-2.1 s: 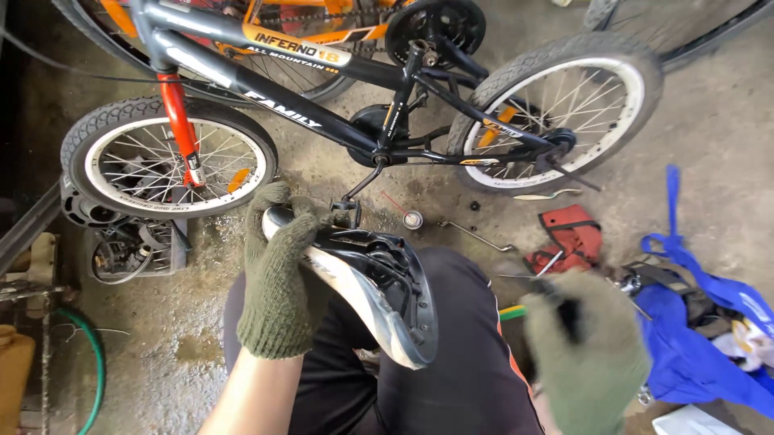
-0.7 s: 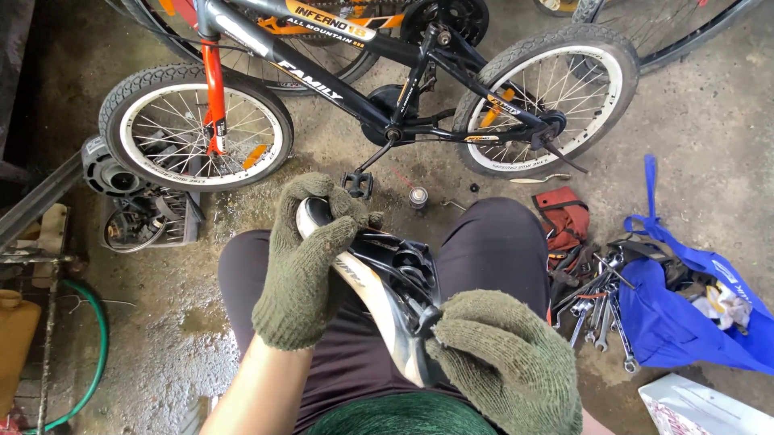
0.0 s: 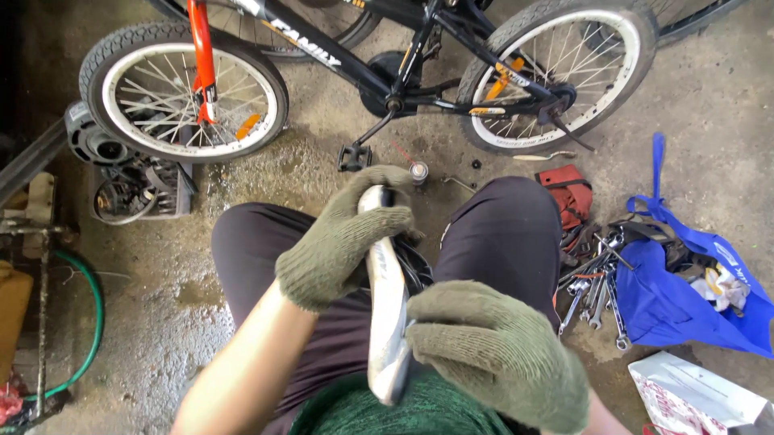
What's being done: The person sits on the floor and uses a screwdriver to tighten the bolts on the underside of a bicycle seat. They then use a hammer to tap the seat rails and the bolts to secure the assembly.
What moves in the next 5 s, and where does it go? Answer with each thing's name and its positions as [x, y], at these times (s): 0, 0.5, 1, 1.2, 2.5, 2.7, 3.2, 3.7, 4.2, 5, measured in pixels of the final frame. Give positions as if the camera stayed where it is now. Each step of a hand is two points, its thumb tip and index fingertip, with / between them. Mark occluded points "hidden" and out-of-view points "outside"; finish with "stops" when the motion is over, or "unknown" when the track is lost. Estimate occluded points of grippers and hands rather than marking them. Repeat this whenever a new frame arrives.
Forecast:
black and white bicycle saddle: [389, 296] [403, 326] [402, 322] [398, 321] [408, 321] [405, 317] [402, 335] [404, 340] [412, 322] [418, 300]
left hand: [406, 222]/[407, 177] [428, 247]/[442, 228] [420, 240]/[434, 225] [420, 241]/[430, 221] [424, 256]/[426, 225] [420, 243]/[425, 216] [426, 265]/[441, 226] [426, 268]/[438, 234] [419, 262]/[430, 231] [424, 203]/[438, 212]
right hand: [427, 363]/[411, 340] [428, 357]/[430, 337] [414, 369]/[405, 352] [406, 362]/[407, 342] [429, 353]/[427, 336] [425, 329]/[416, 310] [401, 300]/[379, 281] [383, 289]/[367, 284] [422, 278]/[399, 254] [441, 270]/[418, 247]

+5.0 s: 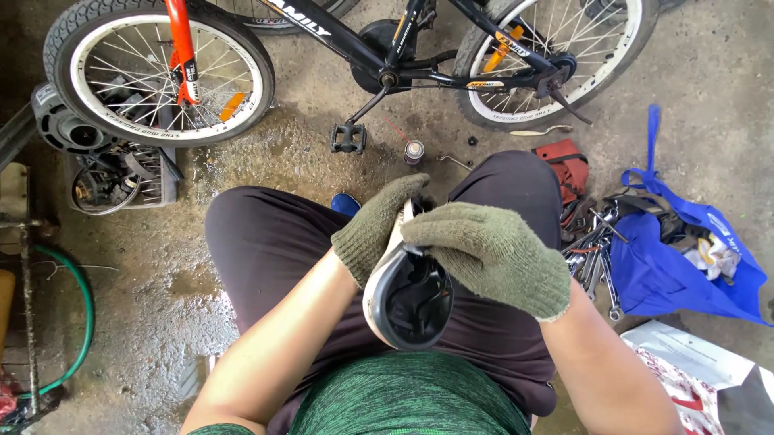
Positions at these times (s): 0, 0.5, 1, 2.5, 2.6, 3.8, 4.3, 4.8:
black and white bicycle saddle: [409, 284] [405, 284] [406, 278] [389, 262] [401, 256] [483, 202] [489, 204] [498, 202]
metal seat clamp bolt with nut: [414, 249] hidden hidden [452, 332] [461, 335] [508, 235] [517, 243] [523, 226]
left hand: [413, 183]/[428, 193] [425, 219]/[440, 199] [413, 183]/[429, 189] [340, 253]/[298, 186] [370, 264]/[320, 185] [446, 254]/[435, 226] [457, 223]/[459, 187] [481, 217]/[475, 186]
right hand: [434, 252]/[409, 229] [413, 254]/[394, 250] [411, 268]/[394, 250] [458, 361]/[453, 311] [470, 361]/[460, 315] [523, 253]/[517, 230] [524, 254]/[522, 225] [539, 237]/[535, 213]

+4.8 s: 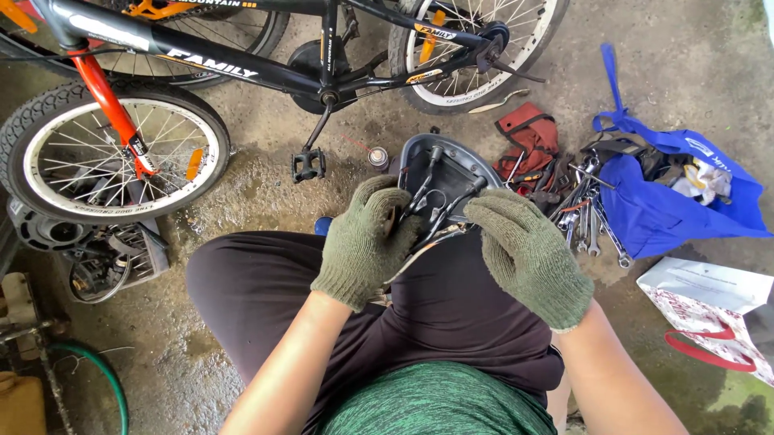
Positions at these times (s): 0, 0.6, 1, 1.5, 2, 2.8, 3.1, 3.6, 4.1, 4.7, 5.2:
metal seat clamp bolt with nut: [461, 220] [465, 217] [461, 219] [456, 221] [459, 223] [457, 220] [447, 223] [449, 221] [443, 220] [450, 226] [452, 225]
left hand: [421, 221]/[407, 192] [427, 221]/[424, 172] [429, 227]/[421, 178] [427, 225]/[414, 177] [418, 229]/[422, 177] [429, 233]/[413, 179] [430, 234]/[411, 176] [422, 228]/[411, 178] [426, 230]/[409, 176] [430, 231]/[410, 164] [433, 238]/[409, 167]
right hand: [480, 226]/[466, 206] [481, 219]/[475, 199] [474, 225]/[472, 207] [460, 229]/[465, 204] [470, 230]/[466, 207] [461, 229]/[468, 213] [457, 236]/[455, 217] [452, 246]/[455, 224] [442, 239]/[458, 213] [455, 233]/[455, 210] [450, 233]/[454, 212]

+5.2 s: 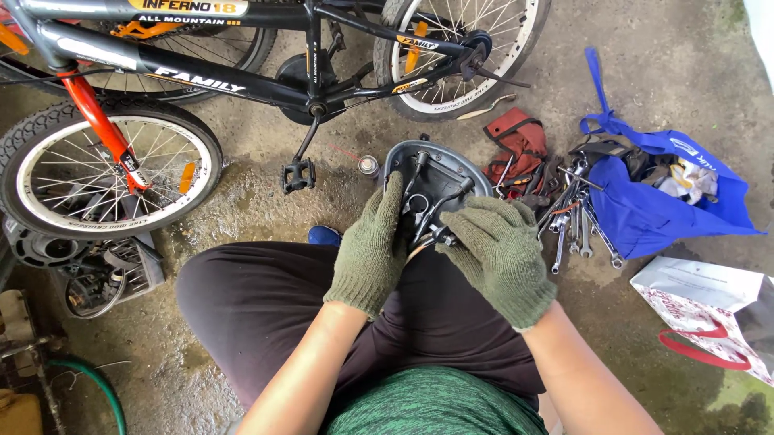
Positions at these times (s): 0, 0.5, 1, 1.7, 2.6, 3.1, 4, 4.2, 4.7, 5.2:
black and white bicycle saddle: [428, 201] [431, 200] [434, 198] [438, 191] [436, 202] [435, 203] [430, 194] [423, 189] stops
metal seat clamp bolt with nut: [441, 234] [444, 234] [445, 235] [448, 230] [450, 241] [442, 243] [444, 226] [439, 208] [423, 208] [423, 211]
left hand: [425, 246]/[399, 177] [404, 234]/[389, 195] [417, 243]/[428, 233] [419, 248]/[432, 232] [411, 242]/[405, 231] [406, 248]/[400, 231] [418, 252]/[410, 229] [397, 222]/[379, 194] [394, 208]/[390, 179] [392, 207]/[376, 187]
right hand: [440, 242]/[442, 222] [434, 240]/[445, 210] [446, 234]/[452, 210] [436, 237]/[456, 210] [453, 252]/[452, 221] [445, 256]/[442, 231] [446, 231]/[443, 210] [441, 212]/[436, 188] [429, 217]/[428, 198] [419, 227]/[422, 212]

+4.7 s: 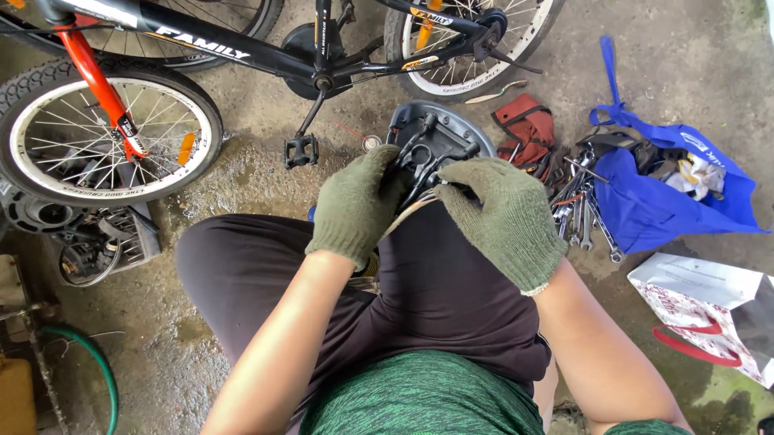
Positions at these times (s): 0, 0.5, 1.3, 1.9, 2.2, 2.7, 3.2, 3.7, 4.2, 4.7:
left hand: [402, 182]/[399, 152] [401, 181]/[385, 160] [406, 192]/[404, 154] [411, 189]/[398, 162] [401, 184]/[393, 156] [402, 188]/[398, 158] [409, 183]/[400, 160] [414, 209]/[384, 133] [429, 203]/[387, 128] [441, 198]/[400, 125]
right hand: [441, 190]/[441, 171] [430, 200]/[434, 185] [430, 201]/[437, 181] [429, 180]/[438, 158] [439, 188]/[445, 167] [442, 189]/[447, 157] [444, 192]/[445, 173] [435, 189]/[439, 159] [442, 174]/[416, 130] [425, 183]/[412, 130]

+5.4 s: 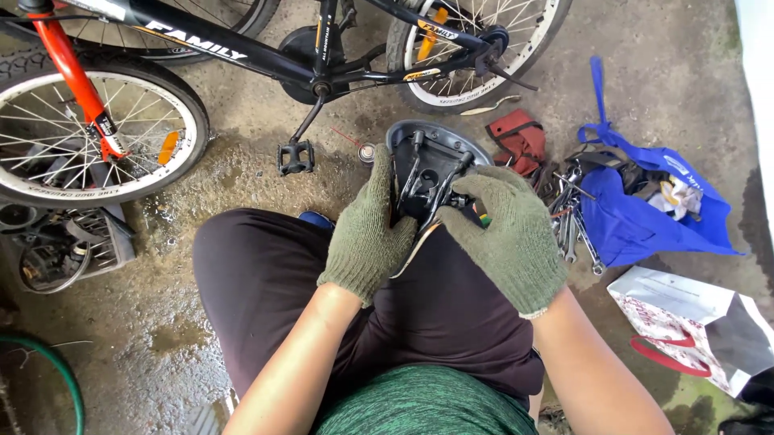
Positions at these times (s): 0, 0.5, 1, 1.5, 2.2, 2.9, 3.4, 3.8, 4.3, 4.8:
black and white bicycle saddle: [427, 181] [426, 180] [427, 178] [427, 181] [435, 184] [444, 184] [437, 184] [437, 185] [444, 183] [446, 183]
metal seat clamp bolt with nut: [457, 201] [463, 195] [455, 200] [453, 202] [454, 210] [459, 216] [458, 207] [457, 206] [462, 211] [460, 214]
left hand: [413, 221]/[384, 150] [415, 220]/[379, 147] [410, 226]/[385, 149] [411, 227]/[381, 148] [428, 231]/[429, 165] [423, 228]/[425, 156] [424, 214]/[421, 175] [423, 221]/[422, 172] [425, 217]/[423, 169] [421, 215]/[418, 175]
right hand: [438, 214]/[454, 181] [471, 199]/[477, 168] [462, 209]/[460, 187] [443, 212]/[456, 181] [453, 219]/[468, 192] [447, 230]/[474, 213] [447, 217]/[447, 171] [440, 220]/[448, 171] [471, 214]/[485, 174] [450, 226]/[472, 205]

